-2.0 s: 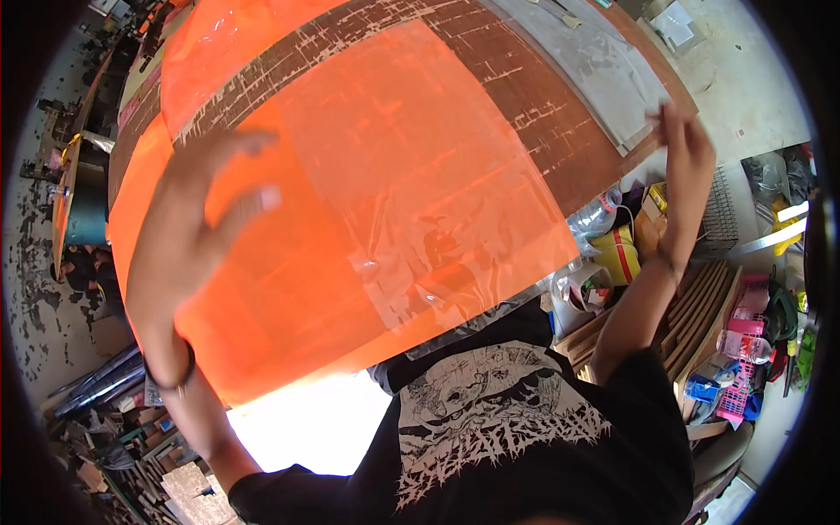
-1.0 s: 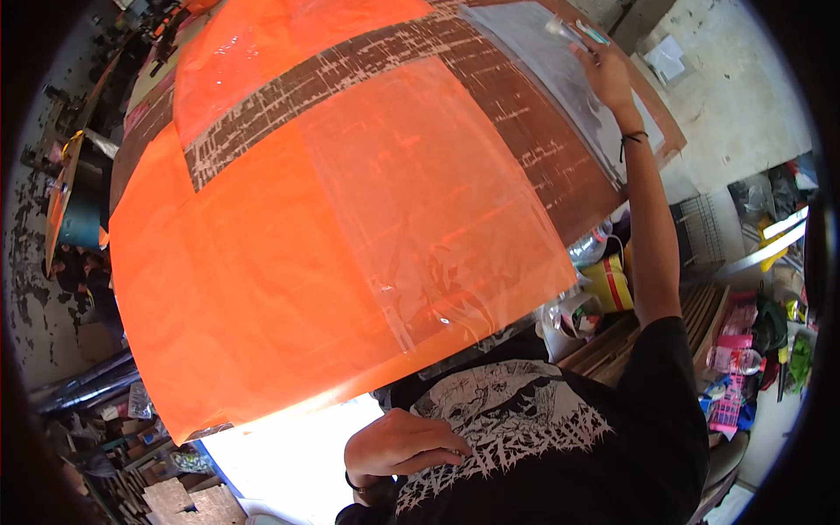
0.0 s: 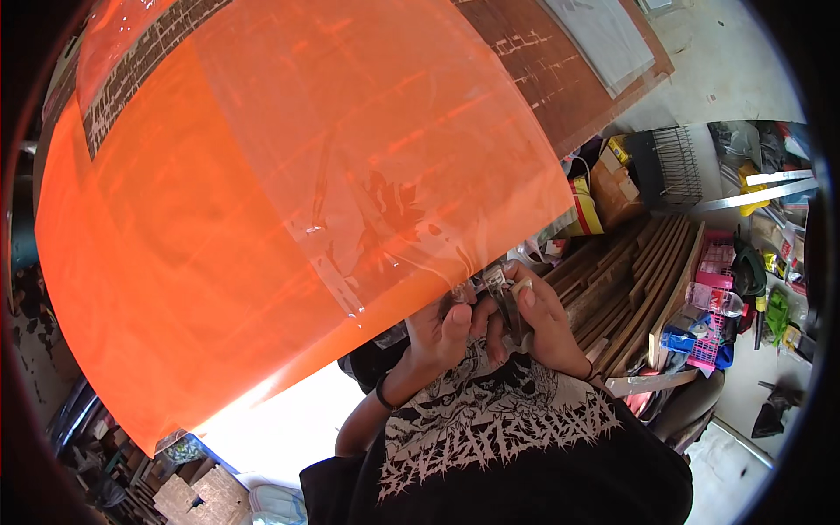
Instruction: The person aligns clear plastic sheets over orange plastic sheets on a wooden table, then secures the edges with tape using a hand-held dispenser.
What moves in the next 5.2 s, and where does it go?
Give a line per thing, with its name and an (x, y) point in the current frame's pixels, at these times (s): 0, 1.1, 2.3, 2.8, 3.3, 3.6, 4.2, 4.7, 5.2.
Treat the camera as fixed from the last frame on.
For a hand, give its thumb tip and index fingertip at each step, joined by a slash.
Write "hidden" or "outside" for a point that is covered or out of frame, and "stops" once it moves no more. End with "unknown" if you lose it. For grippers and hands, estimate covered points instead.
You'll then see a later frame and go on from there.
orange plastic sheet: (289, 197) (280, 210) (290, 217) (263, 197) (226, 195) (308, 113) (301, 166) (318, 168) (369, 91)
clear plastic sheet: (387, 144) (392, 169) (397, 170) (379, 154) (356, 164) (456, 153) (406, 231) (431, 238) (455, 196)
small metal stapler: (504, 299) (497, 303) (502, 304) (609, 170) outside (659, 81) (587, 218) (631, 248) (701, 256)
left hand: (457, 306)/(464, 270) (466, 277)/(481, 273) (462, 272)/(485, 271) (427, 341)/(433, 334) (364, 364)/(376, 356) (275, 304)/(312, 310) (292, 413)/(297, 381) (303, 417)/(301, 351) (202, 171)/(232, 138)
right hand: (525, 282)/(486, 278) (507, 275)/(480, 263) (498, 267)/(477, 267) (584, 172)/(577, 143) (433, 25)/outside (596, 70)/(622, 63) (554, 193)/(571, 173) (602, 219)/(621, 191) (661, 236)/(666, 198)

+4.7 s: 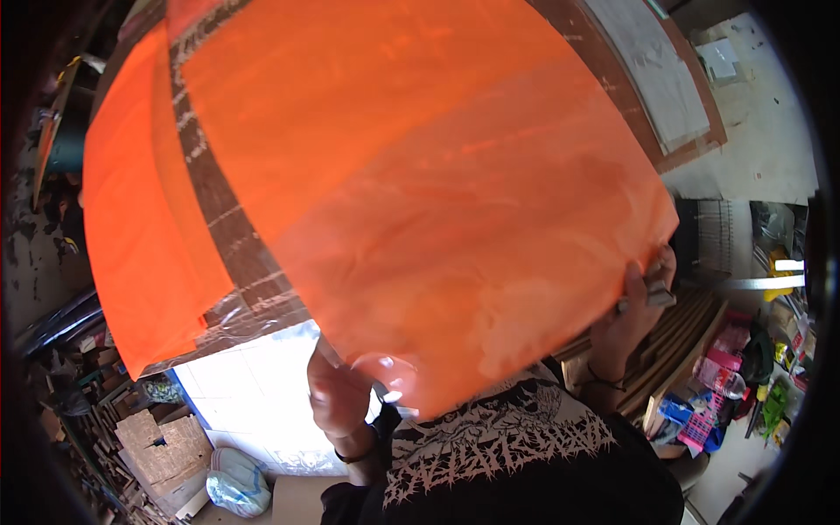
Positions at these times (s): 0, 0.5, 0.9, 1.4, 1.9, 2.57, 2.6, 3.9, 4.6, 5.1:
orange plastic sheet: (400, 151) (464, 97) (398, 22) (403, 62) (426, 61) (446, 79) (449, 79) (441, 102) (432, 113) (429, 114)
clear plastic sheet: (479, 243) (518, 212) (445, 150) (460, 154) (447, 156) (471, 164) (470, 162) (460, 177) (450, 181) (450, 177)
small metal stapler: (652, 291) (702, 303) (600, 282) (621, 229) (621, 237) (643, 249) (645, 248) (546, 299) (540, 294) (538, 294)
left hand: (312, 375)/(330, 315) (310, 116)/(335, 101) (208, 62)/(223, 30) (270, 209)/(208, 147) (293, 214)/(197, 171) (332, 330)/(346, 302) (359, 327)/(372, 297) (515, 257)/(525, 272) stops
right hand: (633, 264)/(654, 243) (682, 290)/(693, 257) (567, 268)/(597, 245) (590, 206)/(607, 195) (589, 221)/(607, 206) (658, 215)/(653, 196) (660, 212)/(654, 194) (564, 272)/(519, 260) (549, 265)/(522, 254) (548, 263)/(523, 253)

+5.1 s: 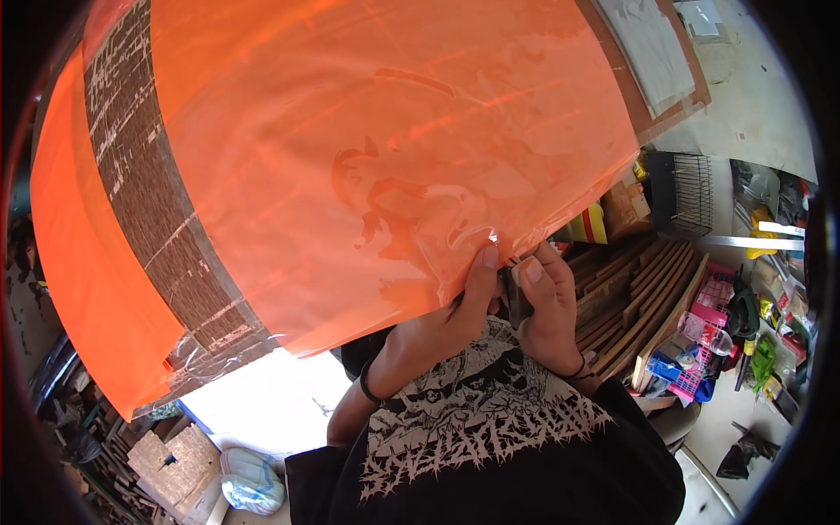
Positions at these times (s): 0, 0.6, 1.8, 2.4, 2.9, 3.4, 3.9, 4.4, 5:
orange plastic sheet: (367, 85) (372, 79) outside (323, 58) (458, 1) (455, 52) (439, 27) (447, 66) (458, 114)
clear plastic sheet: (400, 157) (398, 154) (321, 154) (270, 217) (339, 98) (350, 107) (337, 74) (347, 105) (360, 137)
small metal stapler: (516, 289) (512, 290) (658, 185) (624, 8) (718, 115) (680, 206) (611, 231) (560, 262) (502, 296)
left hand: (487, 249)/(498, 253) (486, 249)/(498, 256) (131, 351)/(134, 256) (143, 297)/(142, 253) (233, 225)/(177, 179) (288, 269)/(187, 214) (284, 254)/(195, 195) (328, 354)/(293, 344) (430, 278)/(454, 276)
right hand: (526, 254)/(495, 240) (519, 252)/(492, 237) (627, 138)/(653, 145) outside (702, 72)/(700, 75) (665, 181)/(664, 177) (582, 203)/(577, 210) (537, 235)/(506, 244) (527, 271)/(483, 253)

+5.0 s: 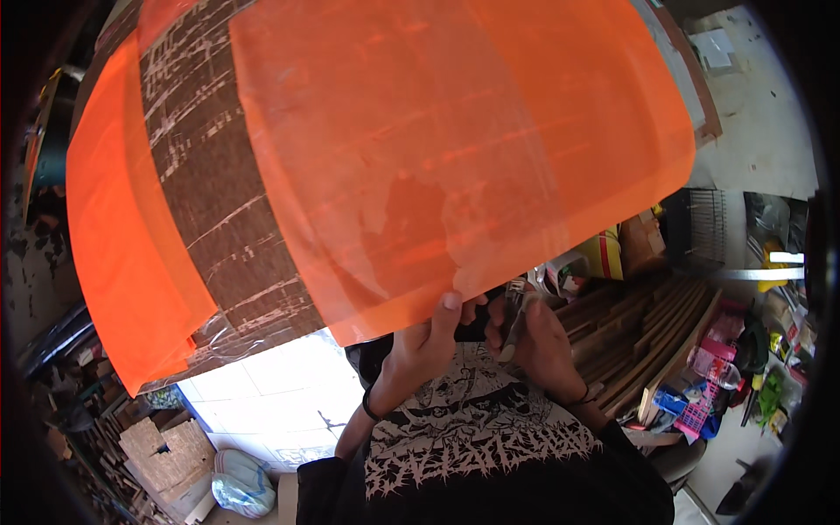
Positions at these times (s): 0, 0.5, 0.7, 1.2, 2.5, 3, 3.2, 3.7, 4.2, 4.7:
orange plastic sheet: (486, 144) (475, 164) (469, 165) (470, 170) (467, 172) (467, 168) (468, 157) (487, 151) (492, 125) (496, 106)
clear plastic sheet: (400, 157) (399, 175) (393, 178) (395, 183) (406, 192) (397, 182) (393, 168) (403, 158) (400, 133) (393, 106)
small metal stapler: (514, 312) (506, 324) (503, 324) (500, 325) (487, 327) (536, 298) (567, 284) (619, 294) (672, 279) (661, 230)
left hand: (451, 286)/(472, 288) (449, 280)/(480, 288) (440, 288)/(475, 301) (451, 286)/(479, 285) (464, 288)/(482, 302) (433, 281)/(456, 294) (439, 285)/(458, 294) (470, 360)/(477, 339) (428, 296)/(434, 248) (413, 302)/(412, 290)
right hand: (538, 289)/(500, 272) (517, 300)/(482, 285) (511, 301)/(483, 291) (506, 290)/(472, 282) (486, 290)/(470, 282) (547, 277)/(514, 258) (571, 253)/(556, 234) (599, 266)/(598, 247) (663, 236)/(669, 232) (651, 203)/(650, 191)

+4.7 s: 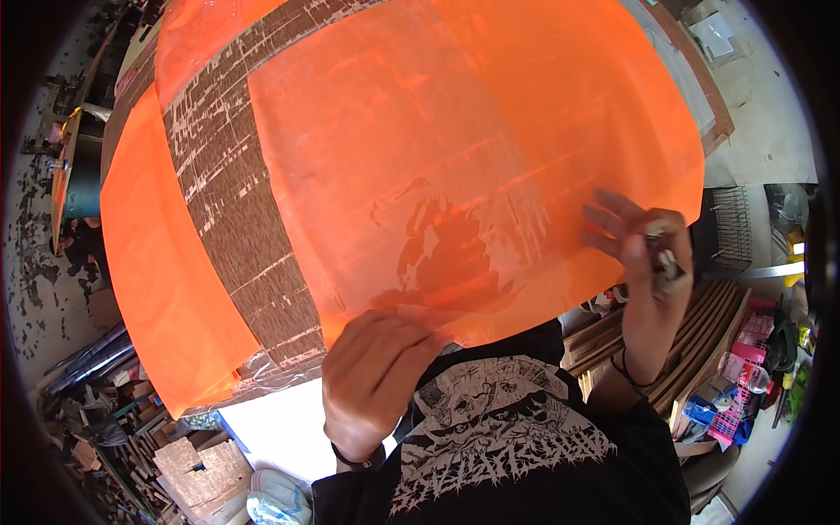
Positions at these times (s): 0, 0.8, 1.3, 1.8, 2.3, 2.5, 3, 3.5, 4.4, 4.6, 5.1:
orange plastic sheet: (492, 157) (480, 195) (474, 199) (471, 194) (462, 218) (467, 216) (451, 193) (471, 178) (454, 198) (470, 181) (485, 161)
clear plastic sheet: (400, 164) (403, 195) (396, 206) (394, 213) (388, 217) (396, 214) (356, 216) (397, 200) (389, 219) (396, 196) (382, 190)
small metal stapler: (663, 260) (640, 228) (638, 227) (636, 219) (557, 371) (479, 391) hidden hidden hidden (612, 425) (696, 230)
left hand: (431, 342)/(429, 332) (391, 375)/(389, 347) (404, 387)/(375, 386) (369, 375)/(377, 366) (379, 386)/(364, 373) (376, 377)/(363, 365) (380, 337)/(370, 319) (408, 366)/(392, 357) (404, 418)/(373, 410) (404, 450)/(398, 397) (395, 362)/(383, 343)
right hand: (651, 234)/(651, 221) (616, 197)/(609, 196) (616, 197)/(608, 194) (613, 192)/(605, 190) (502, 354)/(523, 329) (444, 381)/(446, 361) (485, 341)/(506, 329) (519, 397)/(534, 408) (516, 430)/(525, 435) (579, 369)/(593, 381) (681, 202)/(680, 213)

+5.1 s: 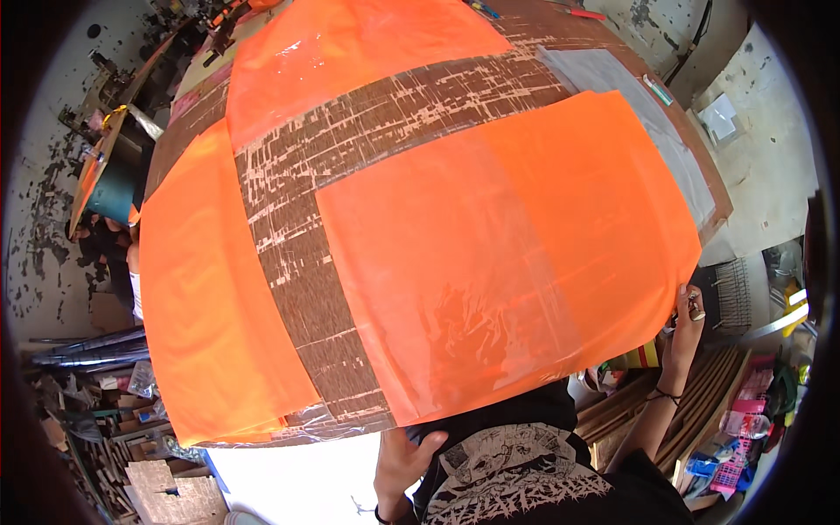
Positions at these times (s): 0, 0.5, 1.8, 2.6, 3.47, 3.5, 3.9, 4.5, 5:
orange plastic sheet: (525, 256) (522, 268) (396, 252) stops
clear plastic sheet: (446, 276) (447, 308) (287, 290) stops
small metal stapler: (694, 306) (710, 303) (680, 235) (680, 237) (678, 238) (681, 239) (685, 229) (689, 241) (692, 244)
left hand: (440, 421)/(426, 406) (410, 434)/(419, 421) (394, 362)/(348, 311) (386, 355)/(337, 307) (395, 364)/(360, 320) (398, 365)/(365, 320) (420, 363)/(397, 321) unknown
right hand: (682, 284)/(681, 293) (698, 280)/(697, 293) (664, 223)/(680, 204) (668, 223)/(678, 208) (668, 229)/(677, 226) (669, 228)/(679, 225) (670, 226)/(680, 220) (677, 235)/(686, 228) (677, 240)/(688, 236)

